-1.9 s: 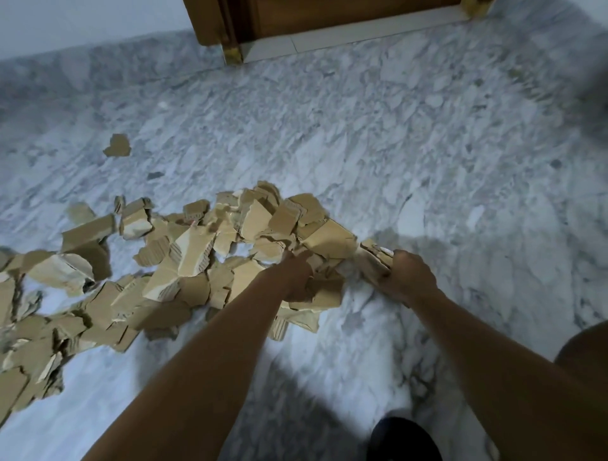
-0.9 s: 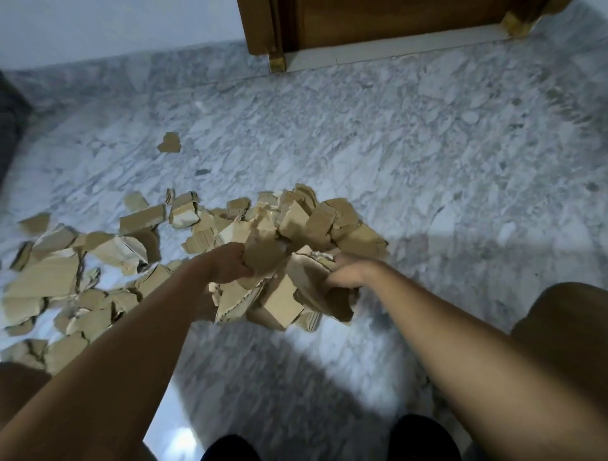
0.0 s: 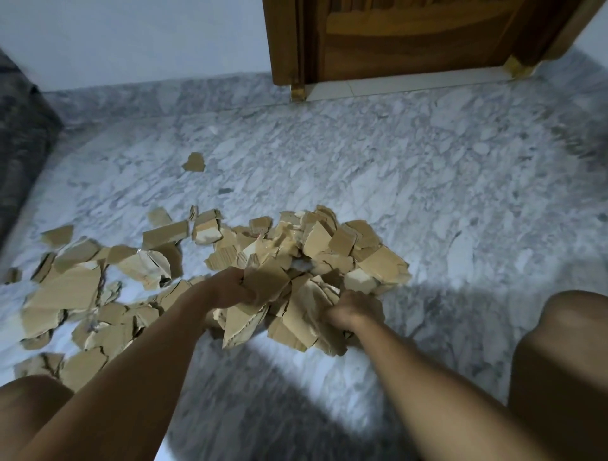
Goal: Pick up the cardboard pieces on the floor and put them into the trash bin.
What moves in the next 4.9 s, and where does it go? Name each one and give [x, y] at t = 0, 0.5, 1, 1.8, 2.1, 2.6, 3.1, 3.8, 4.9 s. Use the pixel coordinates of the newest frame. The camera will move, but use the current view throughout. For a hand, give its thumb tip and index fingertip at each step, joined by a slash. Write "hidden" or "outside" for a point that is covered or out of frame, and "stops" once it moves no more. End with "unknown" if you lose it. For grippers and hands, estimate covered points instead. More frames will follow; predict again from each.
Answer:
bunch of torn cardboard pieces: [319, 312] [315, 300] [402, 263] [409, 295] [369, 309] [366, 318] [377, 332] outside hidden
bunch of torn cardboard pieces: [253, 301] [252, 306] [299, 314] [302, 304] [280, 307] [279, 306] [299, 293] outside hidden
left hand: [249, 300]/[253, 292] [249, 307]/[248, 298] [302, 322]/[296, 310] [323, 303]/[318, 286] [298, 300]/[291, 264] [297, 299]/[293, 287] [310, 286]/[310, 275] outside unknown
right hand: [315, 313]/[337, 309] [311, 310]/[327, 278] [401, 271]/[418, 250] [408, 306]/[422, 286] [368, 317]/[384, 307] [363, 318]/[380, 306] [371, 331]/[380, 321] outside unknown

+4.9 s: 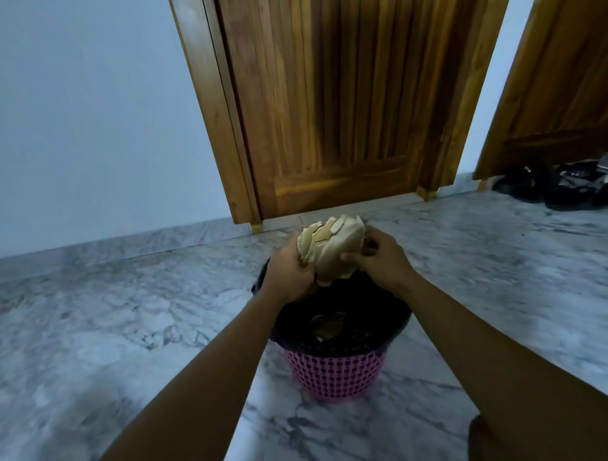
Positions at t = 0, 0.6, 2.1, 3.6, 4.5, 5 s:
bunch of torn cardboard pieces: [334, 247] [341, 309] hidden hidden hidden hidden
bunch of torn cardboard pieces: [315, 247] [313, 310] hidden hidden hidden hidden
left hand: [320, 262]/[316, 240] [286, 257]/[281, 249] unknown
right hand: [342, 256]/[348, 229] [319, 256]/[311, 249] unknown

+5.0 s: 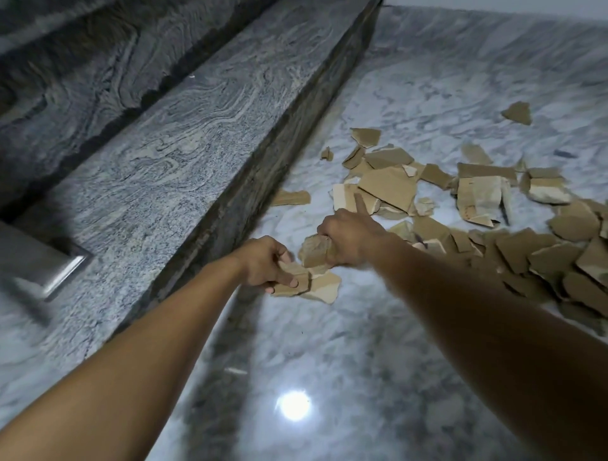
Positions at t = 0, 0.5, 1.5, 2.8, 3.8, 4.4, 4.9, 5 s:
stack of brown cardboard scraps: [293, 279] [310, 275] [337, 269] [326, 284] [312, 208] [342, 191] [372, 196] [372, 193]
stack of brown cardboard scraps: [317, 251] [346, 256] [394, 238] [362, 214] [381, 182] [430, 169] [460, 265] [458, 284]
left hand: [294, 289]/[287, 273] [304, 286]/[305, 272] [330, 286]/[325, 270] [330, 293]/[319, 263] [310, 220]/[303, 199] [341, 198]/[334, 186] [365, 213]/[359, 194] [364, 211]/[360, 188]
right hand: [328, 258]/[329, 243] [364, 261]/[370, 254] [403, 256]/[406, 234] [356, 234]/[370, 216] [382, 194]/[387, 176] [439, 181]/[440, 152] [466, 283]/[462, 261] [470, 298]/[462, 276]

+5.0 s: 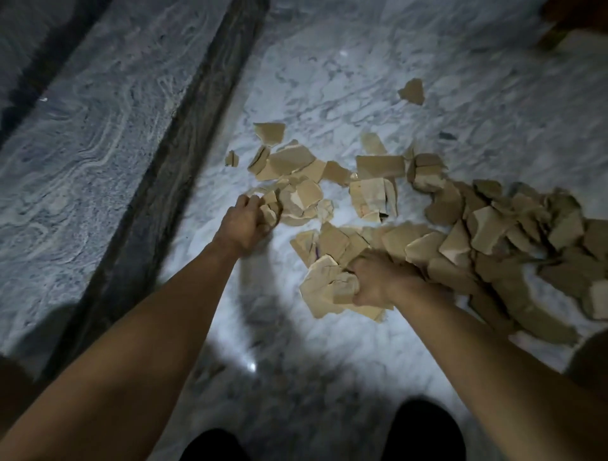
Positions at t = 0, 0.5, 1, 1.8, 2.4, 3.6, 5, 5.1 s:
stack of brown cardboard scraps: [268, 213] [290, 234] [298, 258] [327, 282] [309, 282] [272, 229] [252, 244] [249, 247]
stack of brown cardboard scraps: [346, 288] [341, 293] [336, 298] [358, 301] [354, 350] [371, 197] [324, 252] [321, 253]
left hand: [265, 229]/[261, 203] [289, 237]/[290, 211] [298, 269]/[295, 256] [321, 297]/[328, 256] [301, 289]/[310, 255] [279, 234]/[259, 221] [253, 252]/[250, 245] [248, 258]/[246, 251]
right hand: [352, 301]/[351, 278] [350, 305]/[350, 285] [347, 314]/[345, 291] [362, 316]/[361, 276] [359, 375]/[360, 328] [357, 207]/[377, 195] [320, 247]/[343, 237] [317, 246]/[336, 240]

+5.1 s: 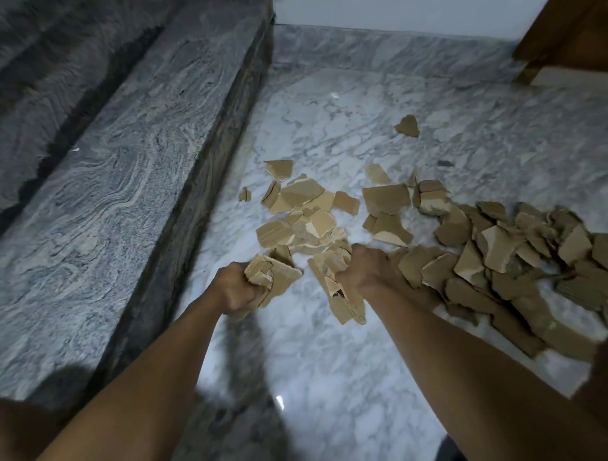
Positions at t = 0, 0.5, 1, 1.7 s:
stack of brown cardboard scraps: [269, 278] [268, 281] [334, 286] [389, 281]
stack of brown cardboard scraps: [338, 279] [337, 282] [410, 295] [430, 315]
left hand: [269, 288]/[266, 281] [267, 289]/[267, 279] [326, 297]/[327, 278] [392, 293]/[382, 271]
right hand: [334, 273]/[352, 266] [333, 278]/[349, 256] [409, 309]/[404, 267] [442, 316]/[430, 288]

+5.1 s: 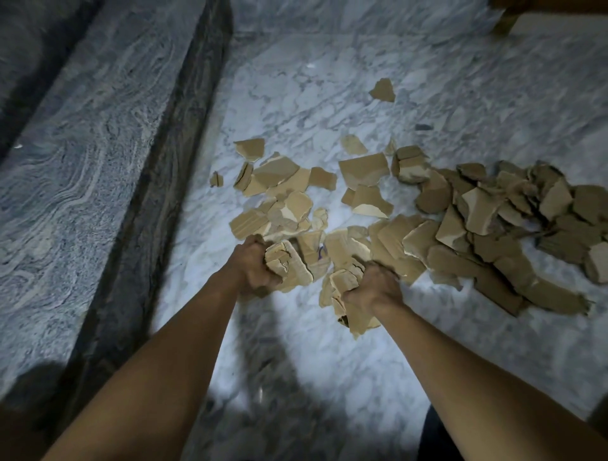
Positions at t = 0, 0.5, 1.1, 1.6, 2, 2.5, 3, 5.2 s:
stack of brown cardboard scraps: [287, 265] [294, 243] outside hidden hidden hidden hidden hidden
stack of brown cardboard scraps: [350, 295] [382, 263] outside hidden hidden hidden hidden hidden
left hand: [284, 281]/[279, 264] [300, 256]/[293, 241] outside unknown
right hand: [343, 295]/[361, 272] [361, 265]/[370, 238] outside unknown

